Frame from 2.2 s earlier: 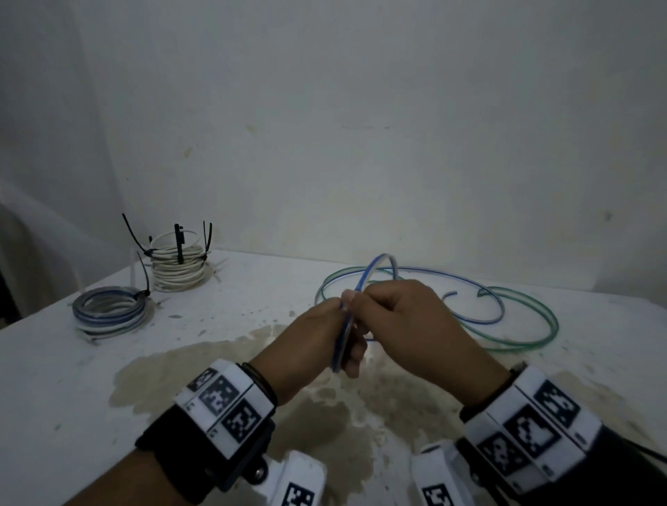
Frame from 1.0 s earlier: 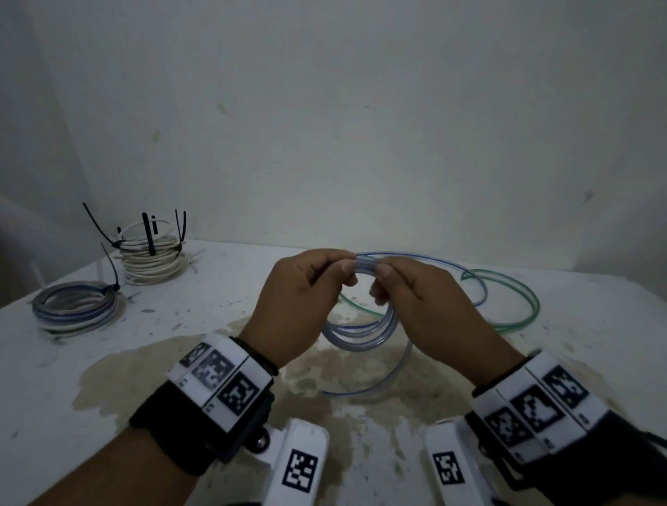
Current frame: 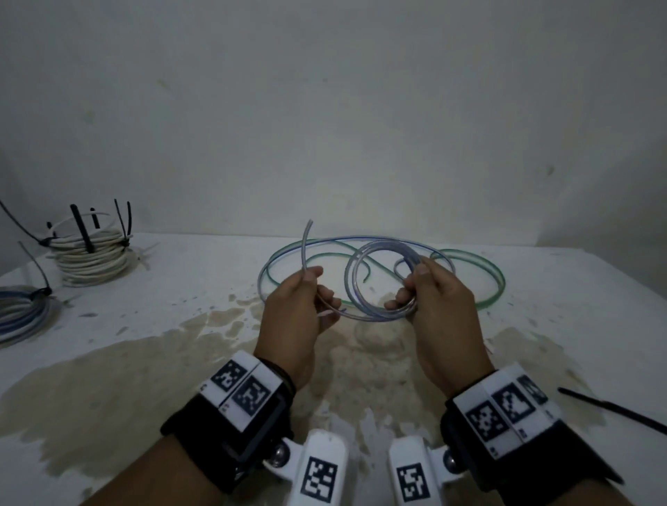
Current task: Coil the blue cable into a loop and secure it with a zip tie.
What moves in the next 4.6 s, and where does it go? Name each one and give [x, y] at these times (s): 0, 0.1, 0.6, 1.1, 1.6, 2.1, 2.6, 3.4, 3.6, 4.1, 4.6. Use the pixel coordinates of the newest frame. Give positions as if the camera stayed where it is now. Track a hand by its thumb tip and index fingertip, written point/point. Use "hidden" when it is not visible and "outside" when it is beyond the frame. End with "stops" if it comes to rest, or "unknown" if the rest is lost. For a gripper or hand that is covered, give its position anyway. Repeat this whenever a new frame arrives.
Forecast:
blue cable: [377, 280] [376, 283] [374, 304] [366, 312] [361, 329] [361, 346] [342, 303] [350, 318] [360, 326] [371, 357] [438, 344]
left hand: [310, 272]/[328, 267] [314, 264]/[330, 256] [344, 277]/[367, 273] [339, 283]/[360, 276] [339, 290]/[352, 302] [349, 295]/[355, 317] [302, 277]/[314, 280] [314, 282]/[336, 282] [328, 288]/[355, 284] [352, 310]/[365, 314] [416, 297]/[429, 286]
right hand: [418, 263]/[398, 275] [413, 266]/[390, 260] [406, 274]/[385, 269] [387, 289]/[371, 271] [380, 299]/[362, 284] [367, 308]/[363, 268] [375, 334]/[375, 325] [382, 303]/[367, 296] [379, 309]/[372, 299] [367, 327]/[360, 290] [428, 290]/[417, 285]

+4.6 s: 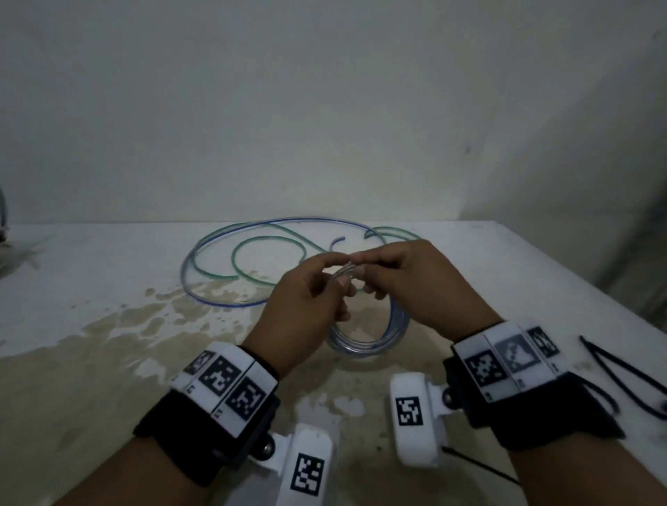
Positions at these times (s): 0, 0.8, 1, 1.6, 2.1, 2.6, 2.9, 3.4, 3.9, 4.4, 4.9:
blue cable: [368, 318] [397, 329] [392, 328] [385, 322] [383, 336] [372, 328] [344, 298] [341, 309] [326, 339] [334, 337] [340, 341]
black zip tie: [602, 394] [602, 394] [571, 377] [551, 359] [501, 231] [366, 267] [377, 271] [316, 265] [298, 265] [322, 286] [333, 279]
left hand: [346, 273]/[358, 262] [365, 301]/[373, 315] [361, 301]/[370, 304] [356, 303]/[363, 304] [353, 307]/[372, 290] [354, 293]/[365, 289] [313, 274]/[320, 268] [324, 274]/[342, 277] [312, 268]/[324, 270] [319, 272]/[324, 272] [324, 273]/[337, 264]
right hand: [357, 266]/[346, 262] [544, 358]/[552, 342] [560, 366]/[565, 345] [555, 352]/[557, 347] [462, 250]/[450, 262] [378, 274]/[370, 275] [402, 289]/[409, 318] [346, 290]/[332, 306] [318, 288]/[318, 312] [334, 276]/[329, 273] [354, 265]/[341, 254]

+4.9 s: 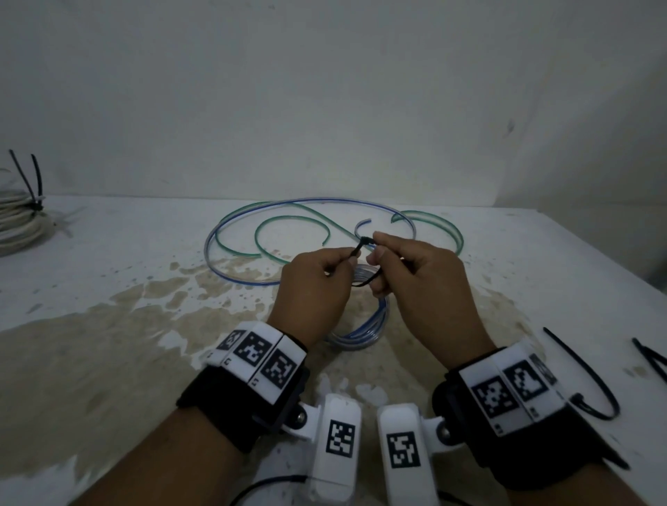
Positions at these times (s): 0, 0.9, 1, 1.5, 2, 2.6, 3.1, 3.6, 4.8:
blue cable: [363, 326] [363, 328] [363, 327] [370, 327] [376, 331] [377, 331] [383, 332] [382, 326] [388, 332]
black zip tie: [364, 256] [364, 252] [365, 251] [371, 245] [382, 266] [382, 275] [387, 268] [385, 271] [405, 245]
left hand: [349, 254]/[363, 245] [351, 254]/[364, 246] [351, 254]/[364, 246] [358, 257]/[360, 269] [374, 265]/[376, 277] [372, 265]/[379, 284] [384, 252]/[390, 254] [383, 268]/[385, 265] [391, 276]/[391, 276]
right hand: [382, 246]/[368, 234] [376, 251]/[367, 233] [374, 254]/[363, 240] [380, 253]/[370, 229] [379, 270]/[379, 271] [377, 262]/[378, 273] [386, 254]/[374, 260] [386, 253]/[384, 256] [395, 253]/[392, 261]

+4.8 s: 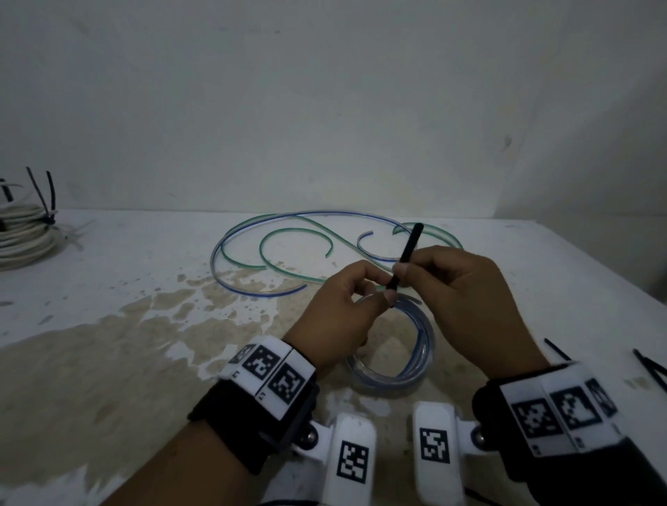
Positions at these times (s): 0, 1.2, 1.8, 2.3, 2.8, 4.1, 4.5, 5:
blue cable: [390, 343] [121, 299] outside outside outside outside stops
black zip tie: [405, 258] [93, 247] outside outside outside outside stops
left hand: [392, 288]/[392, 288] outside/[3, 286] outside outside outside outside [115, 239]/[122, 229] [259, 301]/[258, 284]
right hand: [396, 266]/[393, 273] [76, 284]/[76, 286] outside outside outside outside/[36, 303] [245, 296]/[272, 304] [314, 292]/[314, 275]

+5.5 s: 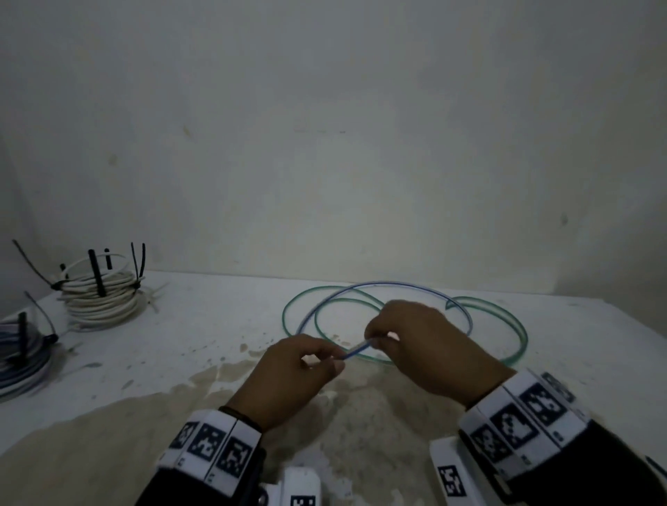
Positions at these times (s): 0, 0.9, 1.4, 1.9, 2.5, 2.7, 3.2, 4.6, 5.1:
blue cable: [380, 289] [371, 298] [397, 320] [393, 338] [399, 341] [408, 343] [406, 346] [388, 307] [376, 345]
left hand: [342, 355]/[346, 355] [334, 293]/[355, 277] [387, 346]/[411, 324] [397, 367]/[399, 356] [386, 365]/[393, 361] [395, 380]/[394, 383] [412, 408]/[400, 403] [342, 299]/[352, 283] [362, 303]/[375, 306]
right hand: [365, 331]/[360, 337] [381, 343]/[365, 334] [409, 334]/[399, 368] [392, 366]/[370, 366] [393, 359]/[365, 355] [411, 345]/[391, 344] [431, 328]/[413, 333] [440, 282]/[425, 277] [392, 303]/[382, 315]

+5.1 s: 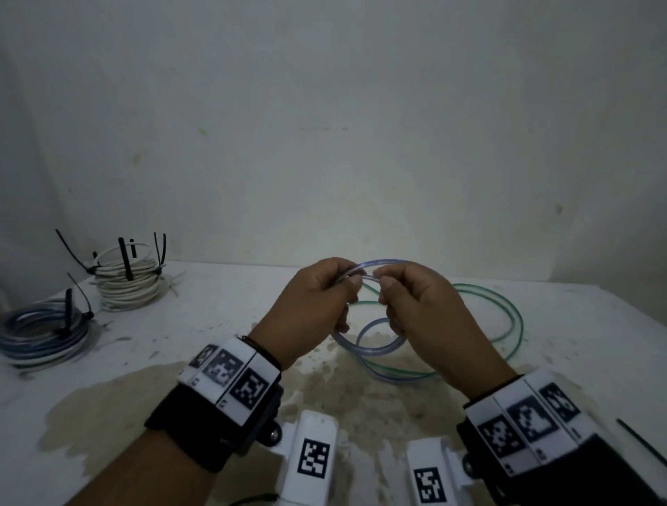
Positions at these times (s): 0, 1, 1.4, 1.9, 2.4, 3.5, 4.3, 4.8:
blue cable: [371, 318] [361, 340] [357, 335] [365, 332] [368, 372] [332, 313] [337, 313] [358, 325]
left hand: [355, 276]/[367, 279] [369, 295]/[374, 310] [360, 286]/[366, 299] [340, 278]/[346, 293] [345, 288]/[366, 313] [285, 248]/[283, 269] [332, 280]/[360, 299] [352, 295]/[373, 331]
right hand: [381, 276]/[372, 286] [373, 299]/[375, 285] [366, 297]/[385, 275] [381, 268]/[372, 291] [353, 280]/[345, 290] [366, 388]/[364, 389] [334, 323]/[328, 335] [361, 281]/[370, 314]

